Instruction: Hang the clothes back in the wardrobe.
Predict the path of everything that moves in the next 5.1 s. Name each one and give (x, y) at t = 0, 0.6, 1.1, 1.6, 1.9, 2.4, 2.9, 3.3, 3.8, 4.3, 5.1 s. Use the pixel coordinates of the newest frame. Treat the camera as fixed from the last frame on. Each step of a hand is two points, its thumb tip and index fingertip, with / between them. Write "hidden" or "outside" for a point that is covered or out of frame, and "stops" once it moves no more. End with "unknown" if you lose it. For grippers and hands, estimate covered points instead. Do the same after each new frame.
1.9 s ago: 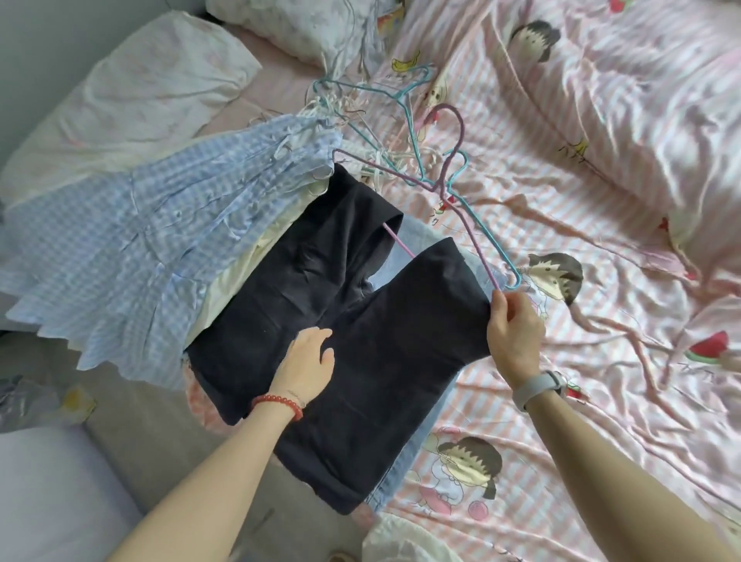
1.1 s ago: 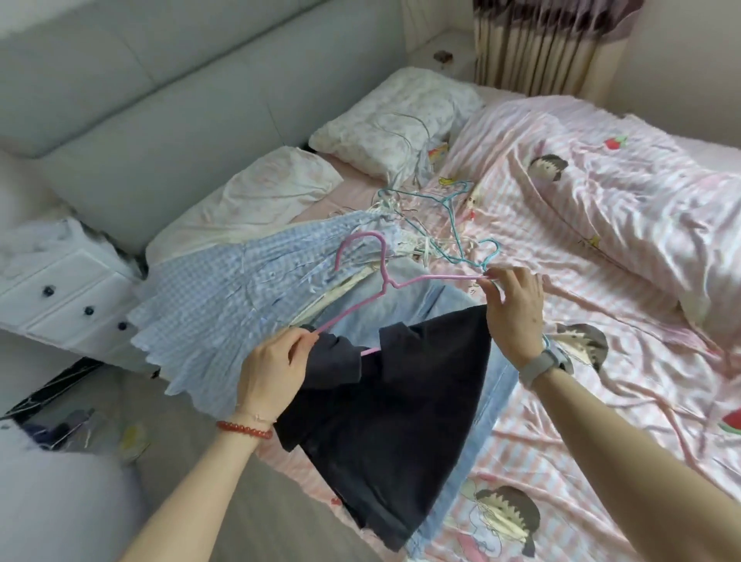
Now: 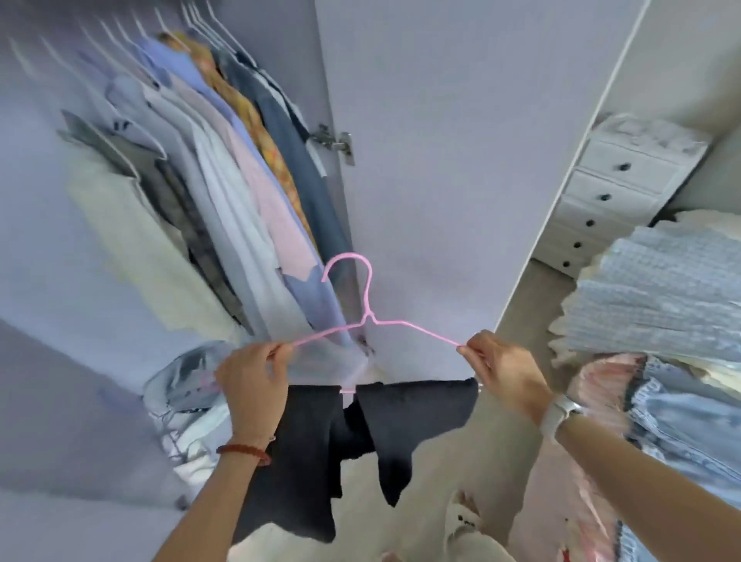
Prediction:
black trousers on pink hanger: (353, 423) (163, 355) (65, 244) (109, 235) (131, 268) stops
blue jeans on teal hanger: (689, 423) (689, 423) (689, 423) (689, 423) (689, 423) (689, 423) (689, 423) outside outside outside outside
left hand: (285, 344)/(290, 356) outside outside outside (41, 217)/(10, 176) (376, 358)/(378, 336) (697, 450)/(707, 434) outside outside outside outside
right hand: (460, 340)/(469, 354) (134, 243)/(150, 252) (33, 115)/(37, 129) (70, 152)/(68, 136) (151, 194)/(144, 176) (459, 360)/(461, 337) outside outside outside outside outside

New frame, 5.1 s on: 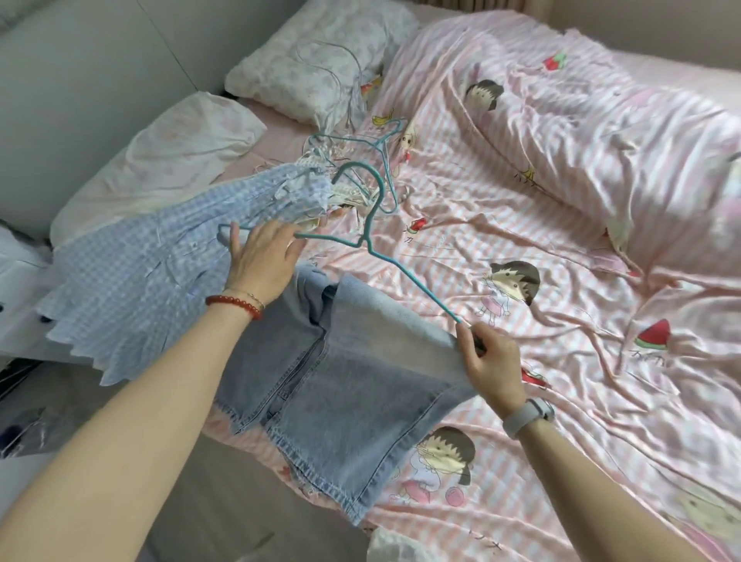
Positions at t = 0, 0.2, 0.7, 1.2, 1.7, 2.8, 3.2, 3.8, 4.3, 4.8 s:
blue jeans on teal hanger: (336, 371) (347, 378) (298, 438) outside outside hidden hidden hidden hidden hidden
left hand: (300, 236)/(298, 226) (278, 299)/(268, 311) outside outside unknown
right hand: (461, 323)/(470, 351) (468, 299)/(473, 309) (283, 352)/(287, 331) outside unknown

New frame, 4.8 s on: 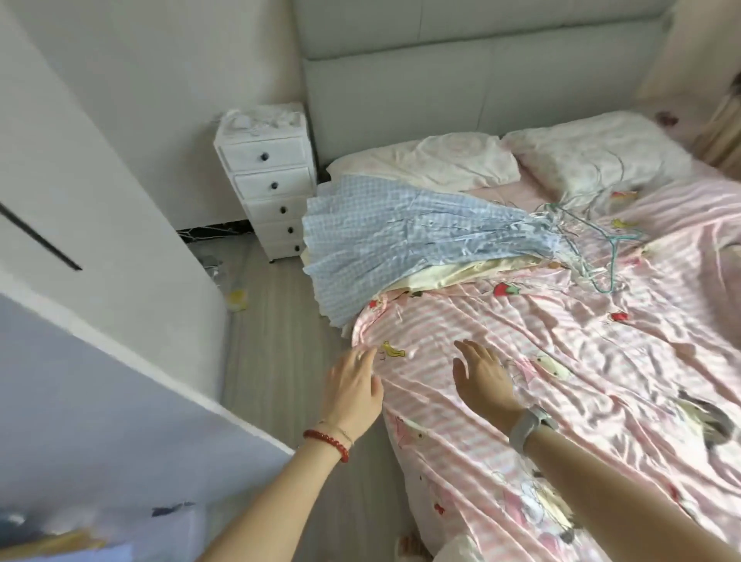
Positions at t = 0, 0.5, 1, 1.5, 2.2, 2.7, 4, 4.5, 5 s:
blue gingham dress on hanger: (417, 238) (417, 238) (411, 233) (420, 235) (402, 214) (352, 323) outside hidden hidden
left hand: (375, 367)/(374, 337) (413, 266)/(416, 257) (436, 252)/(435, 242) (432, 251)/(429, 246) (420, 186)/(418, 197) (345, 354)/(345, 365) unknown
right hand: (456, 356)/(456, 335) (514, 281)/(519, 277) (547, 240)/(551, 247) (535, 218)/(532, 227) (499, 212)/(493, 219) (389, 317)/(389, 323) unknown

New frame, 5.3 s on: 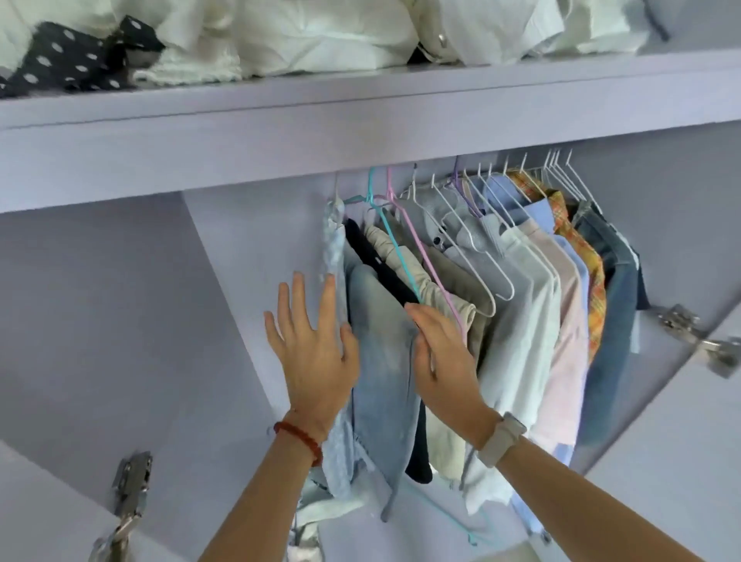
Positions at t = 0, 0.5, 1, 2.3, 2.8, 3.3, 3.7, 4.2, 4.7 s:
left hand: (341, 322)/(327, 274) outside/(629, 540) unknown
right hand: (419, 333)/(405, 303) outside unknown

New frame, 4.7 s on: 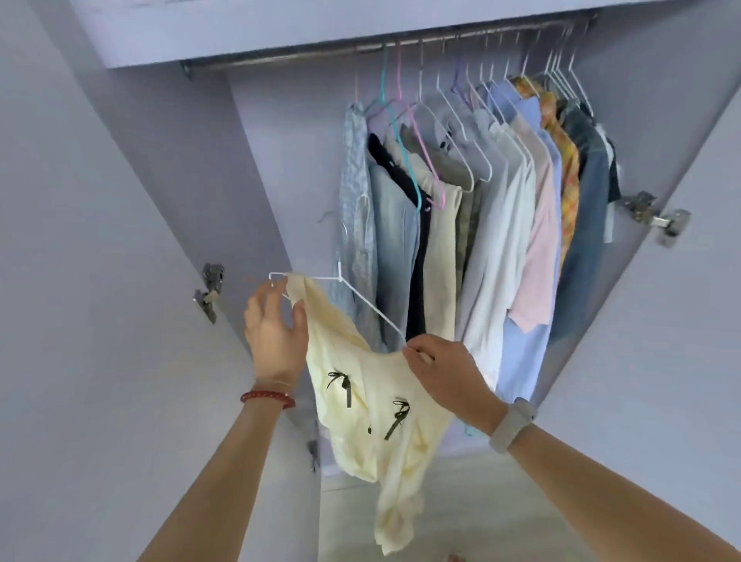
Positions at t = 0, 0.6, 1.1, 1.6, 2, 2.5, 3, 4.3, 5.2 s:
cream garment with black bows on hanger: (370, 400) (329, 250) (334, 264) (342, 192) stops
left hand: (299, 303)/(288, 280) (271, 98)/(248, 30) (276, 106)/(253, 30) (370, 257)/(368, 228) (551, 425)/(566, 404) outside unknown
right hand: (407, 346)/(403, 355) (346, 144)/(338, 157) (348, 160)/(346, 159) (443, 265)/(439, 246) (691, 500)/(699, 481) outside unknown

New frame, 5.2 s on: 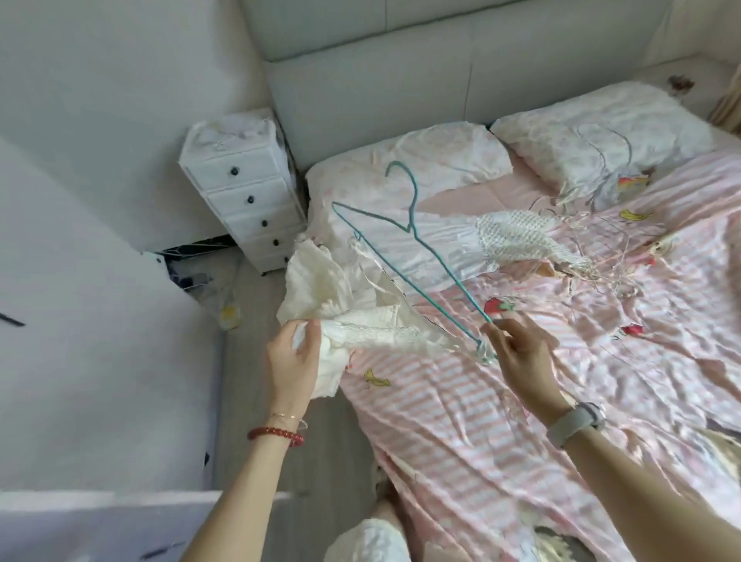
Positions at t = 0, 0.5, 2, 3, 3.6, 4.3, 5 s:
ivory smocked dress on teal hanger: (347, 319) outside hidden hidden hidden hidden hidden
left hand: (313, 320)/(319, 331) outside unknown
right hand: (481, 323)/(479, 334) (422, 481)/(432, 521) unknown

